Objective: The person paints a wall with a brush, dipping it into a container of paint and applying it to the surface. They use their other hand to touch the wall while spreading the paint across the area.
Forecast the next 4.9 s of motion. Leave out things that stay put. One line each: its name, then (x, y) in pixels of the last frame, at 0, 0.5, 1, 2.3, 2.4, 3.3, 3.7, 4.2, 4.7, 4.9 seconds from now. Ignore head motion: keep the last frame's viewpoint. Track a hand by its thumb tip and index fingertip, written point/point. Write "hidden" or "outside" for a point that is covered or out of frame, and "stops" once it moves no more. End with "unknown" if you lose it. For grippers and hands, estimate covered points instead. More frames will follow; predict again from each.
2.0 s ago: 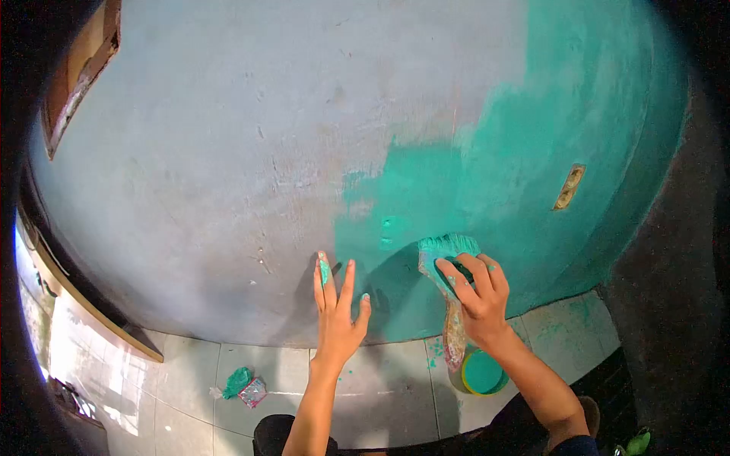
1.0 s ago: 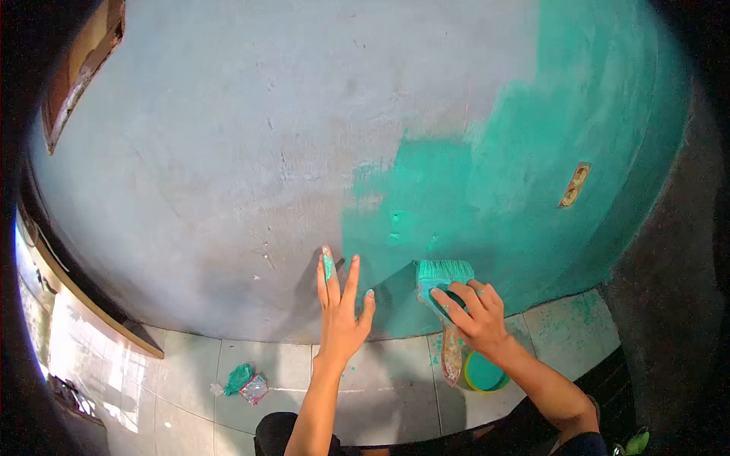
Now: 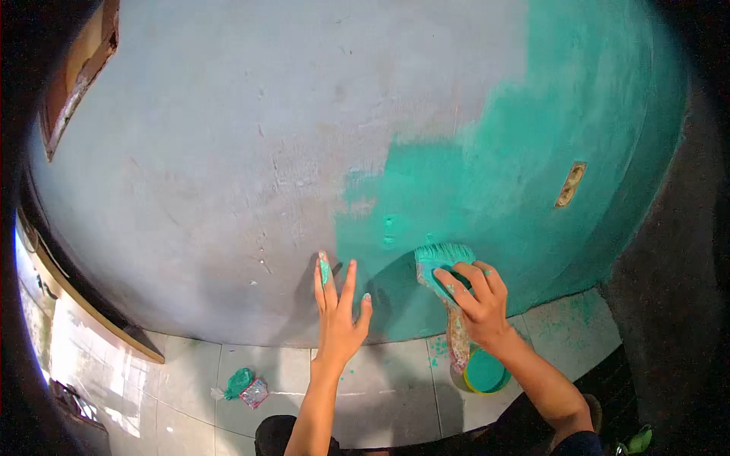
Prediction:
wide paintbrush with green-coated bristles: (447, 287) (441, 297) (447, 294) (415, 242) (407, 238) (395, 254) (404, 318) (425, 279) (404, 277) (430, 277)
right hand: (450, 293)/(439, 269) (445, 303)/(431, 280) (452, 300)/(439, 277) (421, 255)/(399, 228) (413, 251)/(391, 225) (403, 263)/(378, 237) (415, 324)/(392, 311) (429, 287)/(413, 261) (408, 283)/(391, 263) (438, 281)/(417, 259)

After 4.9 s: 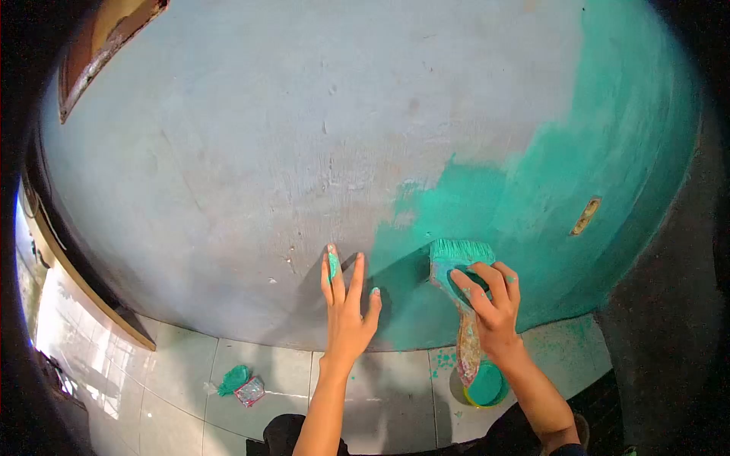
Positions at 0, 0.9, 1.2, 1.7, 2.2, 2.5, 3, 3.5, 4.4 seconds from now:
wide paintbrush with green-coated bristles: (463, 291) (453, 278) (470, 280) (463, 267) (427, 314) (435, 289) (443, 275) (419, 334) (432, 335)
right hand: (468, 294)/(455, 272) (457, 279)/(445, 256) (469, 281)/(467, 258) (460, 277)/(460, 252) (433, 321)/(413, 298) (440, 293)/(424, 269) (449, 281)/(433, 259) (426, 338)/(406, 324) (438, 337)/(420, 321)

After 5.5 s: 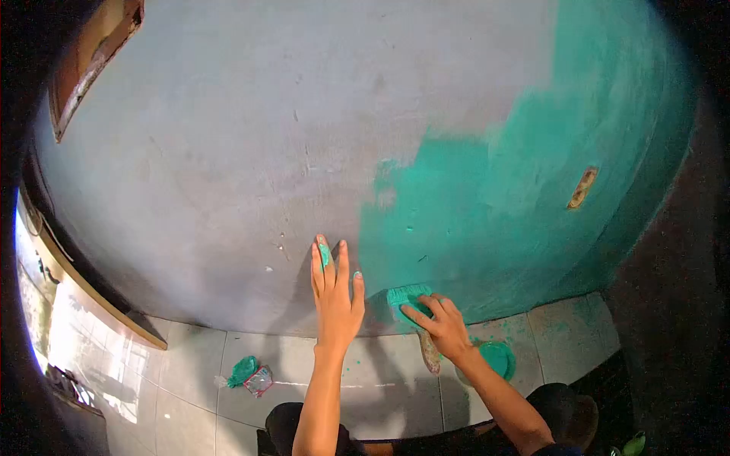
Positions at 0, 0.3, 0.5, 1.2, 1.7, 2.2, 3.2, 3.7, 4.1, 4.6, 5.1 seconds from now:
wide paintbrush with green-coated bristles: (416, 317) (422, 300) (420, 315) (475, 297) (479, 298) (552, 139) (481, 230) (479, 248) (493, 260) (492, 256) (523, 183)
right hand: (427, 318)/(403, 304) (428, 304)/(409, 287) (424, 317)/(407, 301) (478, 300)/(464, 280) (477, 304)/(472, 281) (552, 148)/(551, 104) (482, 239)/(475, 201) (482, 253)/(473, 226) (495, 263)/(490, 240) (497, 255)/(488, 234) (527, 188)/(521, 156)

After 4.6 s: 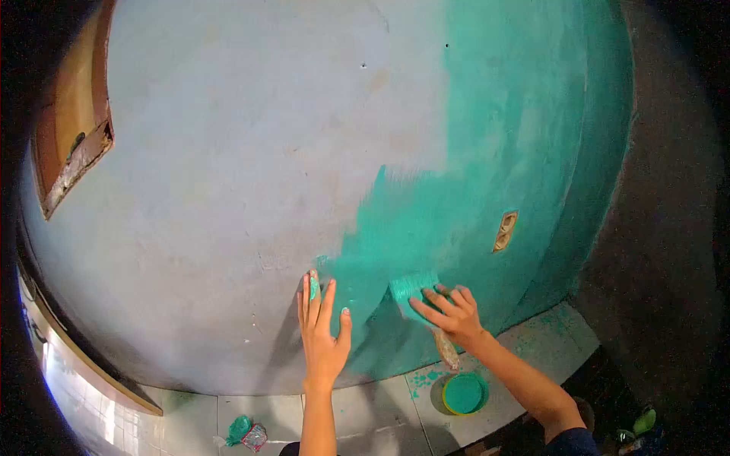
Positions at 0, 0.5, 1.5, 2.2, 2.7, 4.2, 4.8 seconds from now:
wide paintbrush with green-coated bristles: (424, 310) (432, 253) (447, 337) (451, 318) (447, 328) (439, 343) (382, 347)
left hand: (343, 309)/(333, 278) (347, 309)/(334, 279) (405, 368)/(409, 345) (390, 350)/(388, 325) (390, 351)/(386, 331) (392, 355)/(392, 333) (336, 361)/(321, 335)
right hand: (430, 308)/(417, 294) (439, 255)/(426, 233) (452, 331)/(437, 321) (455, 320)/(443, 308) (451, 325)/(435, 317) (443, 341)/(429, 332) (390, 344)/(372, 337)

